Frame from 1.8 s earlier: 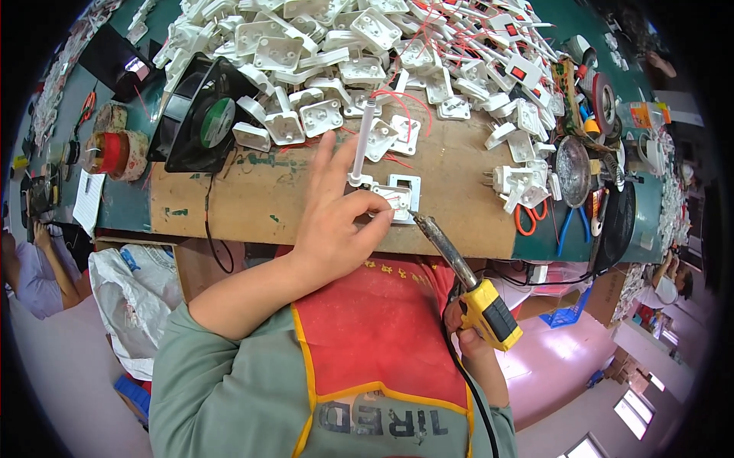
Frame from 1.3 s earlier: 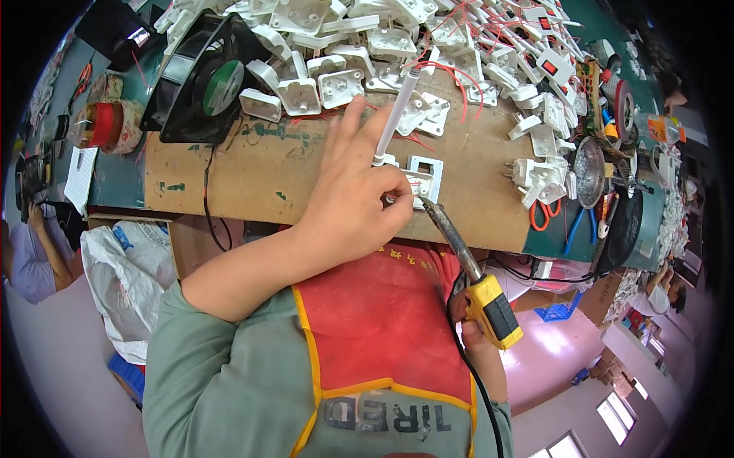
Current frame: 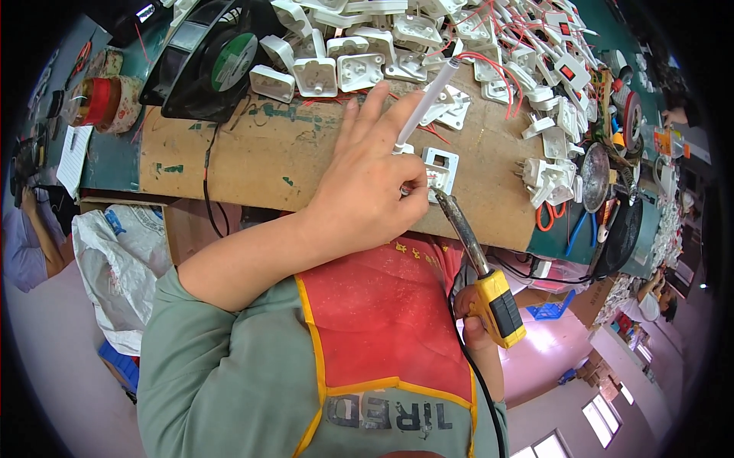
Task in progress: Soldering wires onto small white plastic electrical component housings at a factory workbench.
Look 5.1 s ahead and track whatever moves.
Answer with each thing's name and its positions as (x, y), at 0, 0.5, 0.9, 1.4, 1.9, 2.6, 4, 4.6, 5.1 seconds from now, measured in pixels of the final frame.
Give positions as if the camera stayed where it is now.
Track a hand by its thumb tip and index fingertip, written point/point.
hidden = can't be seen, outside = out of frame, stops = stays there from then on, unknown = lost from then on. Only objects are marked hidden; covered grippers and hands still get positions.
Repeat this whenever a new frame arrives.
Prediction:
yellow soldering gun: (494, 300) (495, 303) (495, 303) (516, 314) (602, 251) hidden (592, 240) stops
wired white plug and stem assembly: (423, 169) (425, 170) (427, 170) (428, 171) (409, 167) (407, 159) (393, 166) (395, 171) (393, 153)
right hand: (460, 317)/(464, 312) (459, 319)/(464, 313) (459, 322)/(462, 311) (484, 345)/(499, 285) (584, 264)/(588, 256) unknown

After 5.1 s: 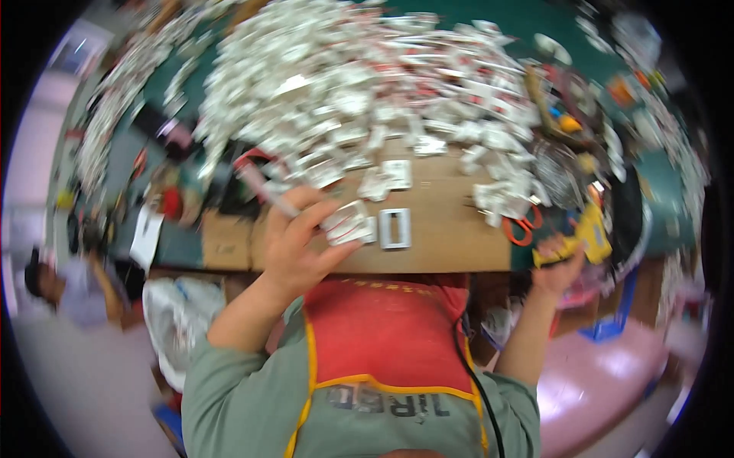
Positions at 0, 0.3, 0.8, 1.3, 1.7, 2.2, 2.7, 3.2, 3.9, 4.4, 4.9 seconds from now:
yellow soldering gun: (588, 232) (589, 224) (592, 217) (586, 227) (587, 239) (581, 234) (586, 229) (588, 232) (589, 228) (596, 236) (587, 237)
wired white plug and stem assembly: (338, 222) (261, 261) (145, 346) hidden hidden hidden hidden hidden hidden hidden hidden
white plug housing: hidden hidden hidden hidden hidden (468, 200) (372, 219) (388, 234) (389, 231) (395, 232) (389, 230)
left hand: (351, 243)/(334, 206) (283, 270)/(250, 252) (155, 341)/(145, 346) (183, 324)/(174, 316) (374, 190)/(373, 175) (459, 211)/(459, 197) (371, 232)/(368, 220) (389, 248)/(388, 231) (390, 250)/(394, 228) (391, 258)/(395, 235) (386, 250)/(389, 231)
right hand: (583, 243)/(573, 221) (586, 232)/(572, 211) (587, 222)/(573, 199) (584, 240)/(570, 216) (586, 248)/(570, 222) (580, 243)/(562, 218) (581, 238)/(568, 214) (585, 238)/(575, 217) (585, 236)/(577, 217) (591, 244)/(582, 220) (582, 246)/(570, 220)

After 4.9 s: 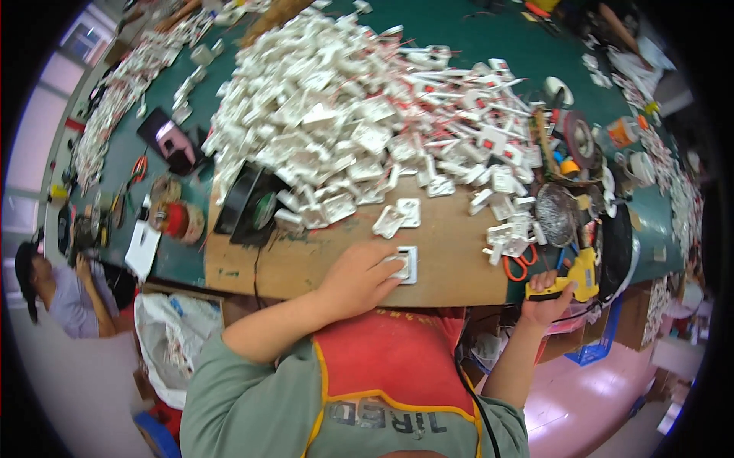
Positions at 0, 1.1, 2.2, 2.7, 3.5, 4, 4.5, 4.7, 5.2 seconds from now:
yellow soldering gun: (580, 276) (570, 266) (578, 270) (581, 271) (577, 270) (573, 272) (573, 269) (579, 276) (566, 265)
white switch housing with stem and red wires: hidden hidden hidden hidden hidden hidden hidden (470, 105) (428, 191)
white plug housing: (388, 221) (388, 221) (393, 220) (398, 212) (439, 222) stops
left hand: (396, 283)/(401, 266) (382, 279)/(387, 261) (380, 236)/(380, 218) (397, 225)/(399, 197) (424, 175)/(423, 168) (419, 148)/(413, 149) (452, 121)/(447, 116) (470, 118)/(462, 112) (331, 139)/(336, 139)
right hand: (575, 284)/(566, 260) (561, 276)/(552, 254) (571, 279)/(562, 254) (574, 279)/(564, 255) (571, 278)/(562, 254) (568, 282)/(557, 257) (567, 279)/(556, 253) (569, 283)/(560, 260) (558, 274)/(549, 253)

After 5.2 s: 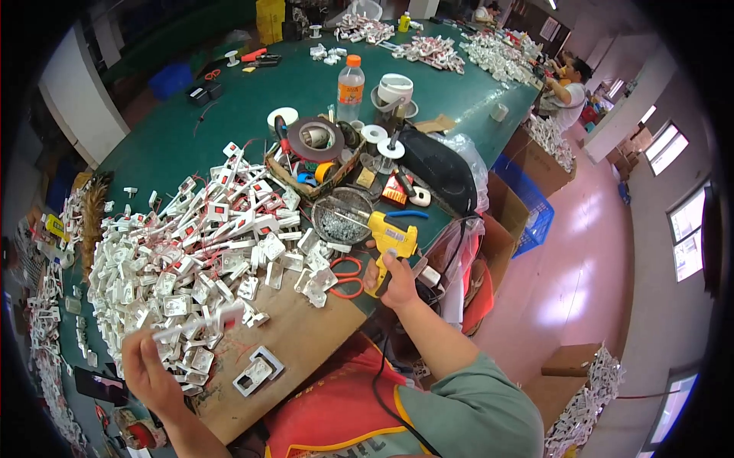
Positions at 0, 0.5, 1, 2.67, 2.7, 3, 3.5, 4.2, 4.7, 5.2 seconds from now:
yellow soldering gun: (391, 238) (395, 242) (407, 223) (405, 226) (406, 225) (405, 230) (396, 236) (360, 334) (354, 343) (350, 353)
white switch housing with stem and red wires: (212, 319) (204, 392) (213, 389) (218, 379) (218, 379) (235, 377) (229, 377) stops
left hand: (142, 342)/(146, 337) (146, 399)/(152, 395) (179, 358)/(180, 361) (212, 389)/(190, 373) (223, 397)/(207, 383) (261, 408)/(261, 397) (259, 388)/(254, 383) (260, 377)/(254, 374) (264, 375)/(258, 370) (263, 378)/(258, 376)
right hand: (387, 254)/(370, 245) (391, 260)/(375, 249) (408, 237)/(386, 228) (408, 240)/(386, 230) (409, 239)/(386, 229) (404, 245)/(383, 236) (398, 250)/(378, 240) (368, 369)/(344, 337) (365, 375)/(347, 353) (357, 382)/(354, 371)

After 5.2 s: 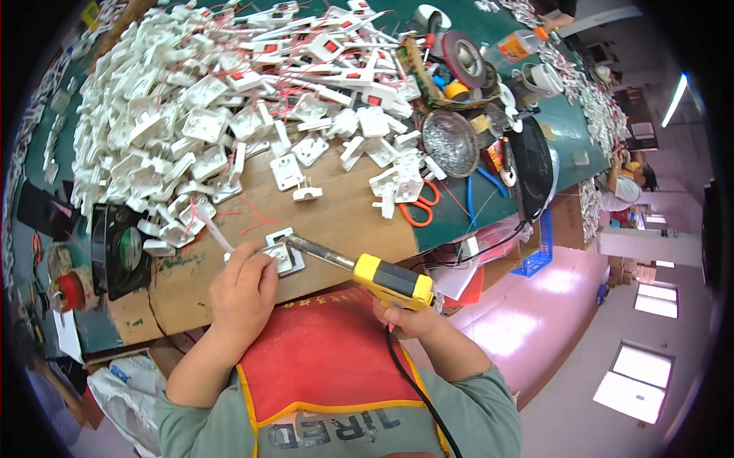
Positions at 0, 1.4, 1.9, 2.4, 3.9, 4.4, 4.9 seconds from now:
yellow soldering gun: (385, 279) (407, 268) (408, 269) (407, 270) (459, 247) (423, 265) (403, 282)
right hand: (380, 316)/(376, 301) (406, 305)/(389, 285) (406, 305)/(389, 284) (405, 307)/(384, 276) (445, 281)/(426, 234) (410, 304)/(387, 259) (396, 327)/(375, 282)

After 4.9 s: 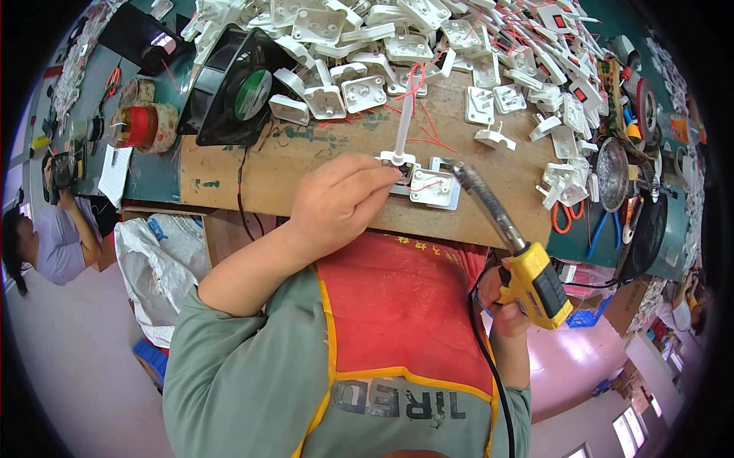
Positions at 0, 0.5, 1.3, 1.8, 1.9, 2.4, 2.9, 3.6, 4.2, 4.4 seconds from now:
yellow soldering gun: (532, 279) (514, 267) (511, 263) (528, 266) (532, 265) (557, 264) stops
right hand: (505, 319)/(503, 263) (490, 307)/(484, 262) (493, 302)/(481, 266) (510, 307)/(493, 254) (513, 306)/(495, 253) (534, 303)/(520, 248) (538, 303)/(524, 247) unknown

